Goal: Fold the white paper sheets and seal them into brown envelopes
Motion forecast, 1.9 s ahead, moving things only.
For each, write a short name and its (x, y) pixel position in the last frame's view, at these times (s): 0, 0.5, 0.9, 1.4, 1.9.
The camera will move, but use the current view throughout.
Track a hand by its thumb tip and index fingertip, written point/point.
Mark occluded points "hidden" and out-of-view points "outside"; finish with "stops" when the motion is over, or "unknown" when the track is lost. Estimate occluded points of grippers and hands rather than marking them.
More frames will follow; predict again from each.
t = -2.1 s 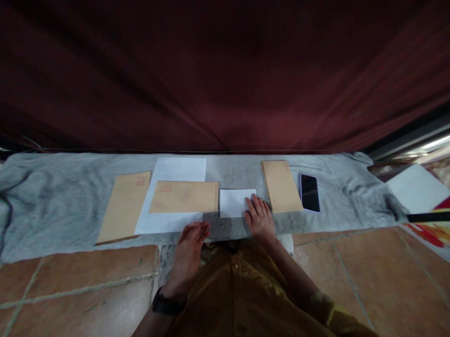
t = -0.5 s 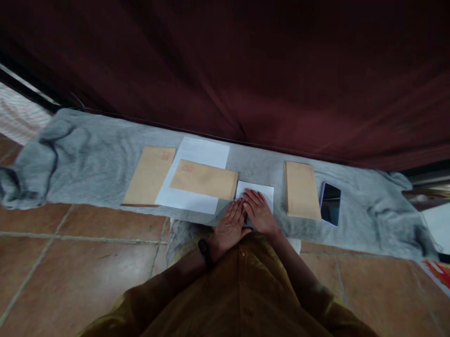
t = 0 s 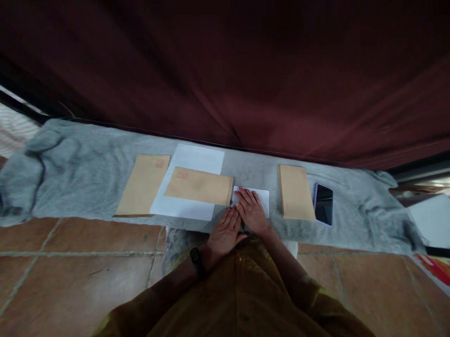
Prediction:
left hand: (245, 234)/(242, 214) (219, 211)/(217, 183) (215, 206)/(221, 177) (215, 206)/(223, 176) (218, 205)/(224, 173)

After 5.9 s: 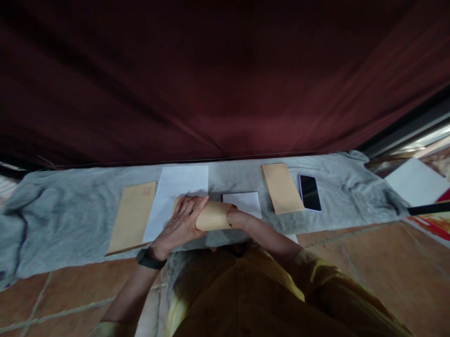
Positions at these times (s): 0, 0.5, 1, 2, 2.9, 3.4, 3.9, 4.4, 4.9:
folded white paper: (242, 205) (242, 205) (242, 205) (243, 205) (236, 212) (233, 211) (224, 210) stops
brown envelope: (202, 213) (196, 211) (190, 210) (190, 212) (187, 213) (187, 212) (189, 212) (190, 212) (194, 213)
left hand: (205, 229)/(210, 197) (199, 224)/(201, 192) (189, 223)/(191, 192) (189, 229)/(192, 196) (190, 229)/(192, 196) (191, 229)/(193, 196) (192, 229)/(196, 196) (192, 230)/(196, 196) (196, 230)/(200, 196)

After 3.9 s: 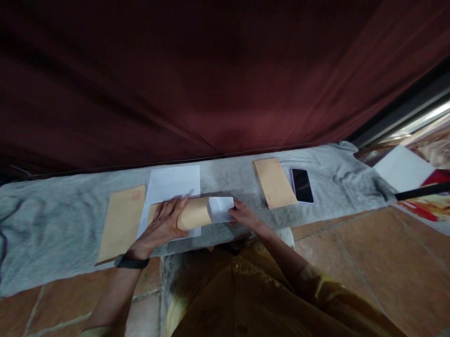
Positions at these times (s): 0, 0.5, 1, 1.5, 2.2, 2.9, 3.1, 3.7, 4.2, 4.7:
brown envelope: (181, 214) (182, 214) (185, 215) (187, 214) (187, 214) (192, 209) (203, 201) (226, 190) stops
left hand: (185, 231)/(186, 198) (185, 232)/(187, 198) (190, 232)/(191, 197) (190, 232)/(192, 197) (190, 232)/(194, 198) (191, 226)/(198, 194) (199, 217)/(208, 188) (226, 227)/(233, 210) (229, 224)/(232, 215) (226, 220)/(229, 216)
right hand: (229, 212)/(224, 209) (229, 209)/(228, 213) (220, 212)/(218, 213) (219, 213)/(216, 214) (218, 212)/(218, 212) (222, 210)/(219, 208) (230, 208)/(226, 211) (235, 213)/(236, 216) (246, 221)/(244, 218) (245, 212)/(243, 213)

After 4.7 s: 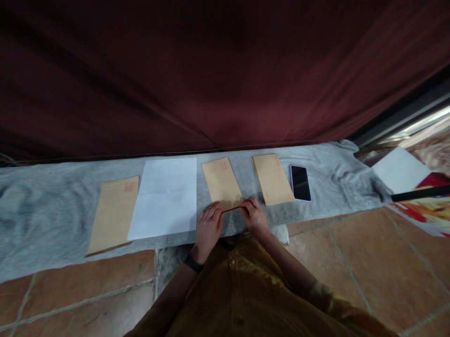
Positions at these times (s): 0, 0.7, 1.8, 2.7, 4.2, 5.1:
left hand: (222, 215)/(225, 212) (220, 214)/(225, 207) (233, 228)/(234, 212) (233, 230)/(234, 214) (235, 228)/(236, 212) (227, 228)/(226, 211)
right hand: (242, 208)/(239, 209) (241, 205)/(242, 204) (236, 222)/(231, 208) (246, 208)/(246, 202) (240, 226)/(235, 211) (232, 229)/(229, 213)

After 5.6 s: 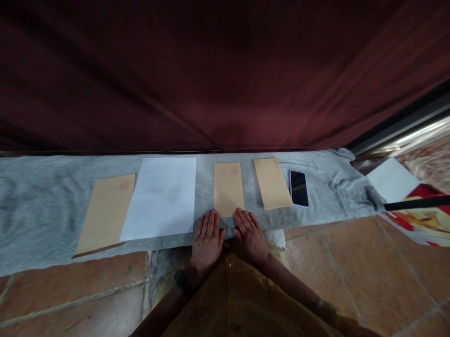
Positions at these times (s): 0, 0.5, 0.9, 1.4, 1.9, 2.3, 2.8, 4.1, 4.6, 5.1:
left hand: (223, 230)/(219, 213) (232, 231)/(232, 215) (228, 231)/(228, 214) (223, 233)/(226, 214) (224, 232)/(221, 215) (221, 228)/(220, 215) (219, 216)/(218, 214) (217, 214)/(219, 213) (229, 232)/(232, 218) (228, 234)/(230, 216)
right hand: (236, 231)/(234, 214) (238, 231)/(234, 215) (239, 229)/(237, 214) (227, 234)/(225, 216) (232, 231)/(231, 214) (236, 230)/(235, 214) (239, 227)/(234, 213) (238, 213)/(237, 213) (232, 220)/(228, 212) (234, 230)/(231, 214)

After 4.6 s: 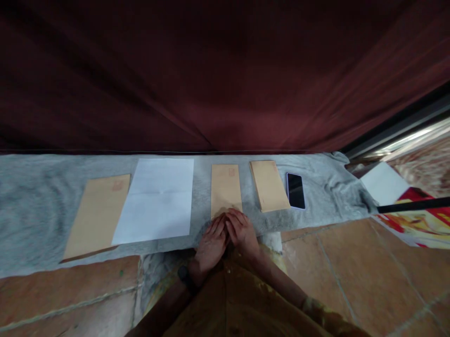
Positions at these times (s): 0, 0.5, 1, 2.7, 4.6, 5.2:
left hand: (226, 235)/(229, 220) (225, 238)/(227, 219) (222, 235)/(221, 219) (228, 216)/(226, 223) (227, 214)/(223, 225) (239, 213)/(235, 208)
right hand: (229, 223)/(225, 215) (231, 233)/(228, 217) (236, 233)/(234, 216) (230, 221)/(224, 210) (246, 211)/(241, 209) (237, 218)/(232, 205)

